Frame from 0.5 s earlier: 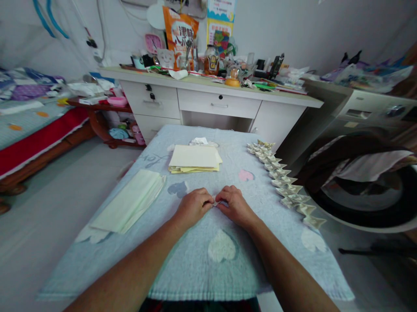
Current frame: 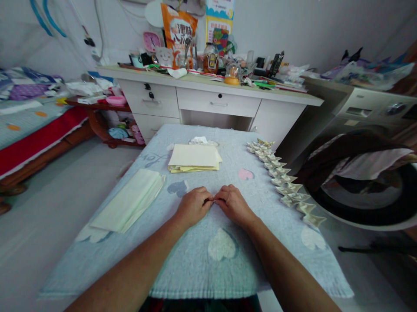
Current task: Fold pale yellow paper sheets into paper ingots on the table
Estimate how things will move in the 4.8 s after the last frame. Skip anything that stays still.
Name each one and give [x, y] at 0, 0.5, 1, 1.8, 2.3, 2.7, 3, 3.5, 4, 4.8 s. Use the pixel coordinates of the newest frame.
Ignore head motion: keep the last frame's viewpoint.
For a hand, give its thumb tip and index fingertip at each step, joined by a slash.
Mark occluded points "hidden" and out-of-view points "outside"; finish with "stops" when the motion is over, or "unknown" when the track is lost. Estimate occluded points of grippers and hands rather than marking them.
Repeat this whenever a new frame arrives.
left hand: [212, 201]/[213, 205] [211, 201]/[212, 205] [213, 198]/[212, 204] [210, 199]/[208, 201] [210, 199]/[207, 199] [211, 200]/[210, 198] [214, 200]/[213, 198] stops
right hand: [216, 201]/[213, 203] [219, 200]/[218, 203] [219, 198]/[218, 201] [218, 196]/[220, 199] [218, 197]/[220, 195] [218, 198]/[217, 196] [219, 200]/[218, 199] [218, 199]/[217, 190] [218, 195]/[218, 199] [218, 193]/[220, 200]

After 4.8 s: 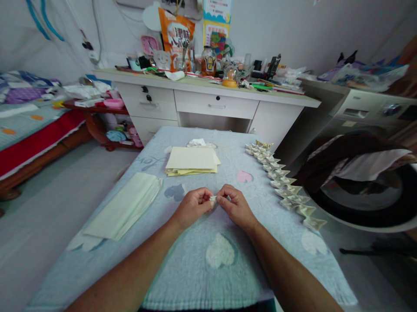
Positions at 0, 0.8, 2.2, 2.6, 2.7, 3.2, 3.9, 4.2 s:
left hand: [216, 202]/[213, 203] [215, 200]/[214, 195] [215, 197]/[212, 199] [212, 195]/[208, 198] [212, 195]/[209, 198] [212, 193]/[210, 198] [209, 191]/[207, 197] [209, 188]/[210, 190]
right hand: [216, 197]/[219, 203] [211, 204]/[214, 211] [210, 201]/[217, 211] [212, 203]/[216, 210] [212, 202]/[216, 211] [213, 202]/[217, 211] [213, 203]/[217, 211] [213, 199]/[216, 204]

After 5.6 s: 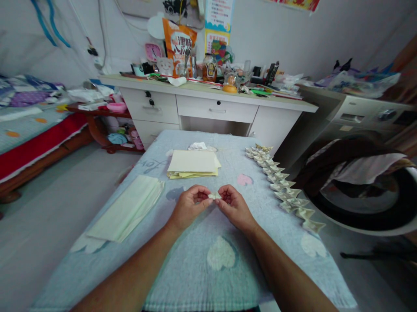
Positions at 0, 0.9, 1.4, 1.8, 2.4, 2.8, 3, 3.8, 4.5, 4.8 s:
left hand: [213, 200]/[210, 195] [208, 192]/[209, 193] [207, 189]/[207, 194] [210, 191]/[208, 197] [216, 202]/[213, 200] [216, 202]/[214, 203] [216, 202]/[215, 203] [215, 202]/[214, 202] [212, 200]/[211, 203] [212, 199]/[210, 203]
right hand: [216, 200]/[219, 196] [226, 195]/[224, 195] [227, 191]/[225, 195] [214, 203]/[217, 192] [216, 201]/[219, 200] [215, 200]/[217, 203] [216, 202]/[217, 205] [216, 203]/[219, 208] stops

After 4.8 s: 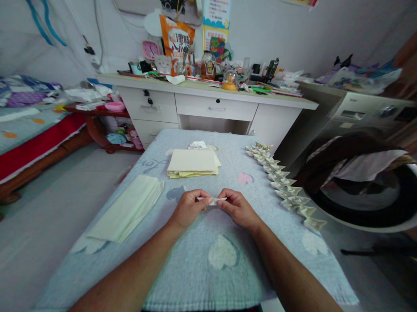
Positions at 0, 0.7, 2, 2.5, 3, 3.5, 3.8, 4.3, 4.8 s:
left hand: [212, 198]/[211, 202] [211, 194]/[213, 201] [216, 199]/[215, 198] [216, 200]/[218, 198] [217, 202]/[218, 202] [217, 205]/[215, 202] stops
right hand: [217, 202]/[221, 206] [220, 198]/[222, 204] [219, 199]/[218, 196] [219, 198]/[219, 198] [218, 199]/[219, 198] [219, 203]/[217, 200] stops

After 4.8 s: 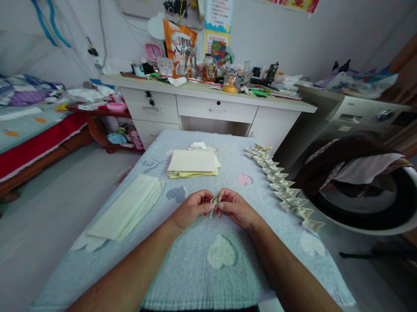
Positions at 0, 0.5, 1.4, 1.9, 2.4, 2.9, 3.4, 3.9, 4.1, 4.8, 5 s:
left hand: [216, 205]/[214, 203] [216, 205]/[214, 203] [216, 203]/[214, 200] [209, 199]/[215, 201] [215, 205]/[216, 200] [210, 201]/[212, 203] [211, 199]/[212, 202] [209, 197]/[212, 198] [209, 197]/[213, 198] [213, 203]/[215, 205] [212, 201]/[215, 198]
right hand: [218, 206]/[219, 202] [220, 205]/[217, 202] [221, 202]/[218, 202] [220, 204]/[216, 202] [219, 204]/[215, 201] [219, 203]/[214, 200] [219, 201]/[215, 199] [220, 201]/[215, 197] [221, 201]/[215, 198] [219, 195]/[222, 198] [221, 194]/[223, 198]

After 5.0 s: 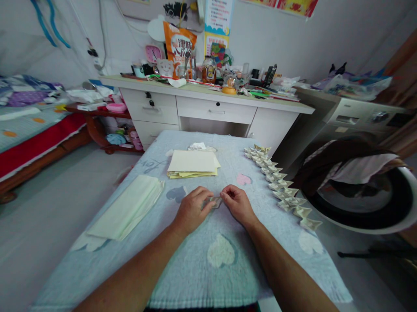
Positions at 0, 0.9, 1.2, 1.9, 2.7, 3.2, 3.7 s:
pale yellow folded paper ingot: [216, 202] [218, 196] [241, 172] [257, 159] hidden hidden hidden
left hand: [212, 201]/[215, 198] [201, 195]/[208, 191] [202, 197]/[208, 192] [203, 199]/[208, 195] stops
right hand: [221, 194]/[222, 198] [230, 194]/[224, 195] [254, 175]/[249, 175] [260, 158]/[256, 159] [253, 162]/[250, 161] stops

